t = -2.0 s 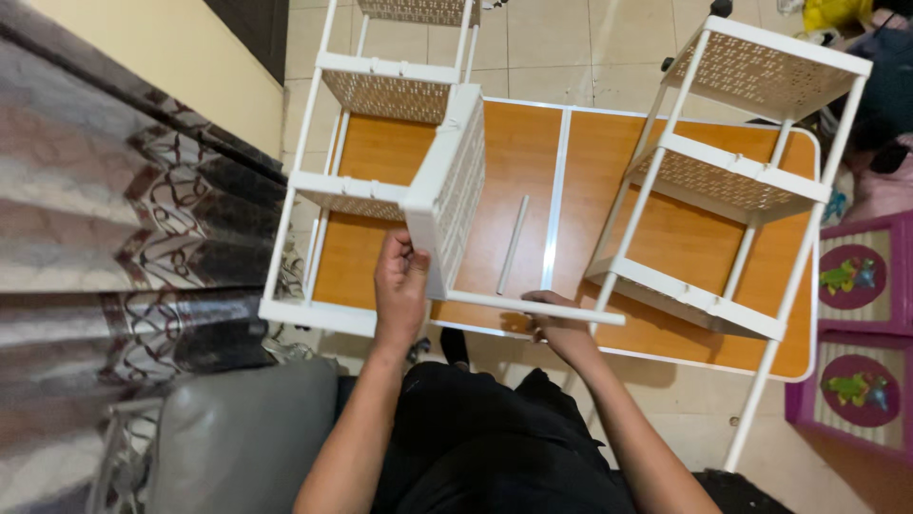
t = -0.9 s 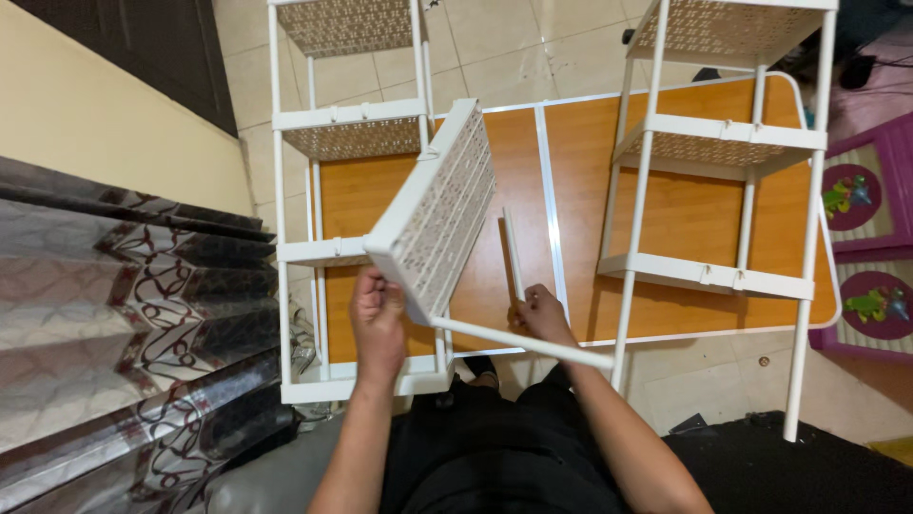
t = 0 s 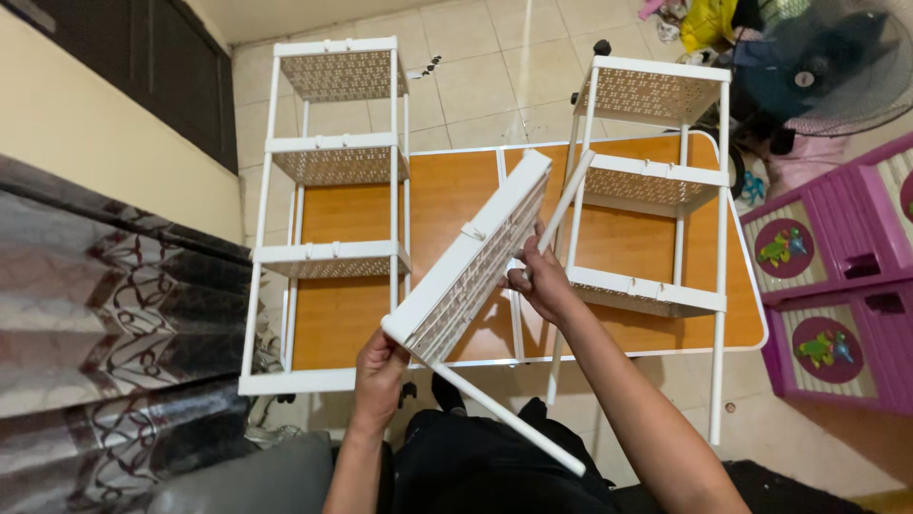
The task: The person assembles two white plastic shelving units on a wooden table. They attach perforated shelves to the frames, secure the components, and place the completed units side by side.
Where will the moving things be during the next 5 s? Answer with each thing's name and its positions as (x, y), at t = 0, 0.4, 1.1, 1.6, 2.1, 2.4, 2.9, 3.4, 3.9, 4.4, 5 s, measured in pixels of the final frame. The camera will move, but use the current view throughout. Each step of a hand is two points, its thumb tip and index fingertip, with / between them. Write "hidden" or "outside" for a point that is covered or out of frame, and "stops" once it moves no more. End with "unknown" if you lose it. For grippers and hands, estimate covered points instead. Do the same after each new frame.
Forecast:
white perforated shelf tray with attached pole: (471, 260) (471, 292) (452, 345) (444, 378) (452, 361) (496, 338) (491, 320) (476, 373) (453, 368) (446, 384) (451, 403)
white plastic pole: (559, 211) (567, 217) (520, 228) (615, 305) (632, 299) (666, 319) (639, 298) (513, 386) (574, 372) (599, 391) (576, 419)
left hand: (406, 344)/(411, 335) (423, 386)/(425, 362) (449, 339)/(444, 272) (417, 381)/(395, 324) (430, 397)/(360, 333) (460, 433)/(443, 380) (469, 429)/(449, 346) (458, 377)/(398, 318) (441, 407)/(408, 314) (459, 382)/(420, 323) (478, 402)/(436, 339)
right hand: (533, 238)/(530, 221) (539, 241)/(521, 231) (500, 251)/(482, 243) (617, 309)/(602, 270) (625, 298)/(607, 258) (632, 304)/(611, 252) (602, 285)/(579, 239) (495, 366)/(468, 322) (520, 350)/(493, 315) (537, 364)/(499, 331) (533, 373)/(498, 362)

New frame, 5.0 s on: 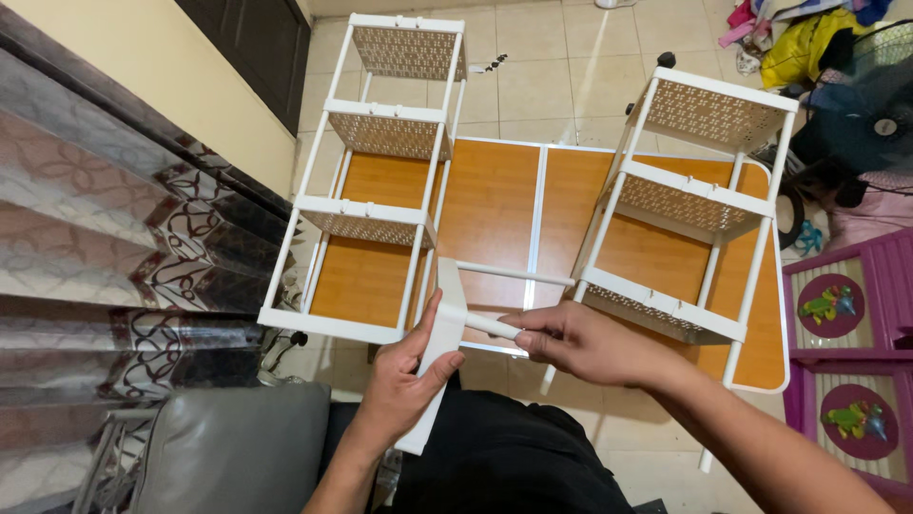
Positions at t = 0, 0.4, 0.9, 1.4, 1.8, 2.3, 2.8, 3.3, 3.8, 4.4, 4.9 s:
white perforated shelf tray with attached pole: (437, 350) (425, 377) (372, 395) (386, 432) (436, 477) (496, 499) (540, 489) (576, 480) (586, 455) stops
white plastic pole: (531, 341) (526, 331) (419, 304) (369, 298) (407, 305) (454, 368) (503, 376) (532, 378) (539, 361) (533, 358) (539, 354)
white plastic shelving unit: (688, 206) (688, 206) (688, 206) (688, 206) (688, 206) (688, 206) (688, 206) (688, 206) (676, 220) (665, 216) (675, 228)
left hand: (462, 354)/(436, 290) (443, 353)/(414, 299) (314, 358)/(301, 318) (297, 354)/(321, 326) (362, 373)/(382, 360) (431, 409)/(438, 425) (477, 401)/(490, 407) (500, 399)/(513, 409) (502, 379)/(520, 389) (498, 375)/(516, 383) (499, 375)/(517, 383)
right hand: (519, 338)/(490, 325) (501, 326)/(486, 299) (602, 360)/(593, 344) (518, 405)/(524, 371) (562, 454)/(563, 427) (584, 472)/(579, 467) (621, 491)/(619, 482) (656, 484)/(656, 469) (671, 456)/(663, 440) (666, 448)/(656, 436) (662, 454)/(655, 439)

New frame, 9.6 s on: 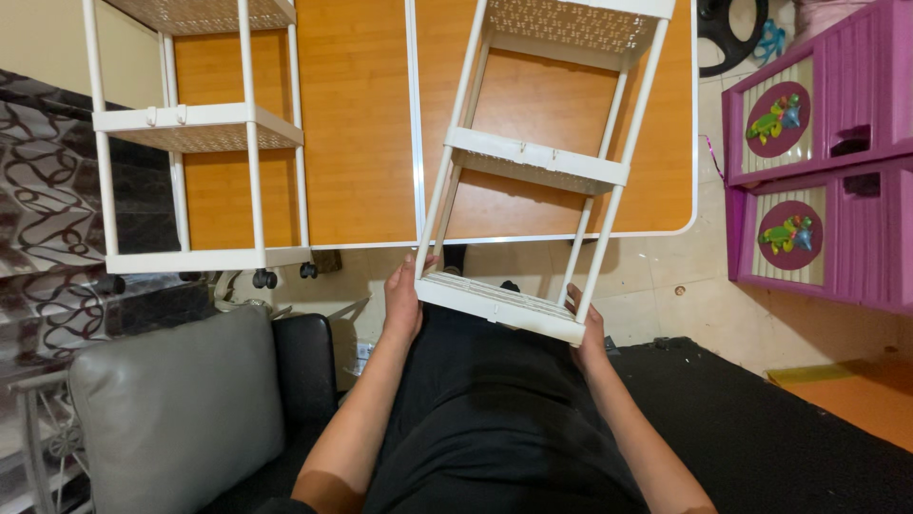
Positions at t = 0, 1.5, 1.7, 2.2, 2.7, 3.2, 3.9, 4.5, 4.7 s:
white perforated shelf tray with attached pole: (501, 307) (468, 240) (463, 238) (459, 231) (458, 228) (461, 223) (464, 227) (458, 220) (455, 219)
white plastic pole: (447, 220) (421, 153) (417, 147) (415, 139) (415, 132) (415, 132) (412, 136) (429, 131) (432, 130)
white plastic shelving unit: (568, 31) (542, 12) (539, 15) (531, 11) (533, 6) outside (526, 11) (543, 13) (537, 20)
left hand: (407, 257)/(430, 256) (378, 167)/(396, 186) (378, 166)/(395, 186) (378, 163)/(393, 182) (376, 158)/(393, 179) (380, 204)/(376, 141) (406, 210)/(413, 154) (475, 230)/(460, 208) (498, 246)/(471, 227)
right hand: (574, 301)/(569, 288) (559, 235)/(544, 233) (565, 240)/(551, 232) (521, 250)/(544, 220) (500, 260)/(546, 207) (513, 256)/(526, 212) (572, 193)/(554, 194) (605, 165)/(591, 163) (599, 146)/(573, 145)

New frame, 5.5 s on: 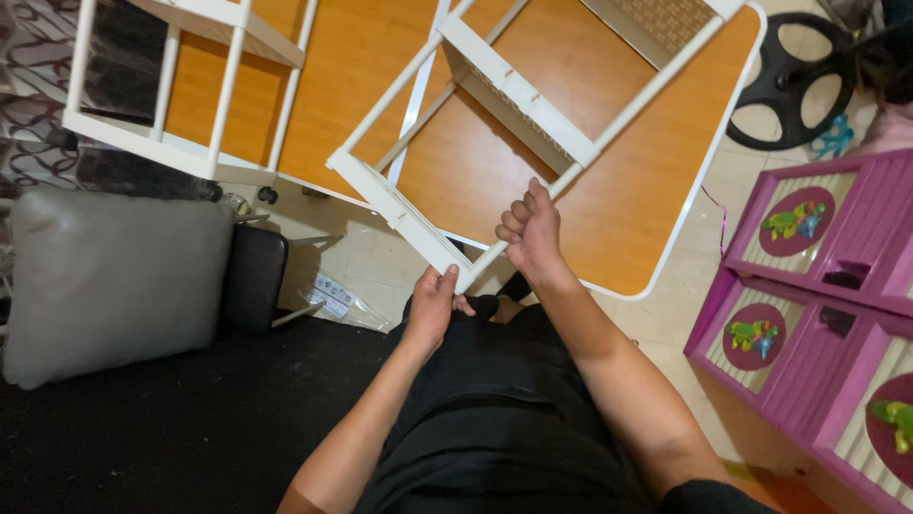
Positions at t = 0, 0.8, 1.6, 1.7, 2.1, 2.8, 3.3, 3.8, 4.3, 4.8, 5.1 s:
white perforated shelf tray with attached pole: (401, 218) (408, 216) (404, 206) (404, 206) (404, 206) (421, 202) (422, 198) (446, 206) (410, 198) (410, 205) (424, 211)
white plastic pole: (417, 127) (417, 124) (399, 111) (399, 111) (401, 100) (403, 82) (406, 77) (394, 73) (372, 68) (386, 74) (400, 89)
white plastic shelving unit: (571, 50) (581, 37) (574, 17) (574, 17) (574, 17) (574, 14) (577, 12) outside outside outside outside
left hand: (453, 267)/(463, 270) (460, 263)/(470, 267) (374, 226)/(382, 226) (337, 200)/(346, 198) (338, 151)/(340, 140) (359, 142)/(374, 134) (360, 130)/(377, 125) (354, 111)/(368, 112) (365, 103)/(392, 98) (357, 103)/(381, 74) (377, 125)/(394, 94)
right hand: (535, 180)/(537, 211) (534, 182)/(530, 202) (527, 166)/(517, 164) (483, 149)/(473, 150) (396, 60)/(398, 63) (416, 45)/(396, 59) (411, 38)/(398, 61) (413, 23)/(406, 45) (436, 19)/(418, 28) (490, 101)/(478, 105) (497, 117)/(489, 122)

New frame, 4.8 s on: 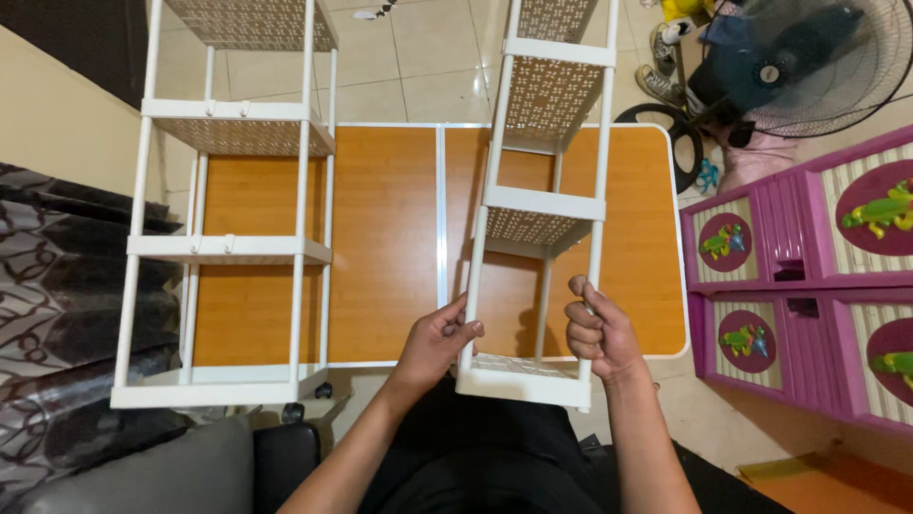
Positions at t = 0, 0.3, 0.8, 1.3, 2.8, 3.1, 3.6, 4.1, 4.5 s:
white perforated shelf tray with attached pole: (524, 380) (532, 378) (529, 383) (533, 382) (532, 392) (526, 388) (528, 389) (537, 387) (442, 409)
white plastic pole: (475, 288) (485, 293) (482, 300) (484, 299) (482, 308) (472, 308) (477, 297) (479, 298) (507, 309)
white plastic shelving unit: (545, 150) (550, 153) (547, 149) (547, 144) (539, 151) (532, 158) (533, 149) (529, 145) (458, 167)
left hand: (479, 326)/(476, 291) (493, 334)/(484, 300) (490, 299)/(472, 263) (494, 259)/(489, 225) (495, 420)/(479, 372) (481, 409)/(465, 373) (474, 361)/(482, 370) (481, 359)/(487, 370) (516, 397)/(503, 399)
right hand: (591, 287)/(583, 293) (591, 292)/(586, 298) (575, 266)/(585, 225) (528, 225)/(520, 197) (492, 218)/(480, 191) (479, 178)/(484, 147) (472, 157)/(470, 156) (464, 155)/(464, 159) (511, 146)/(498, 134)

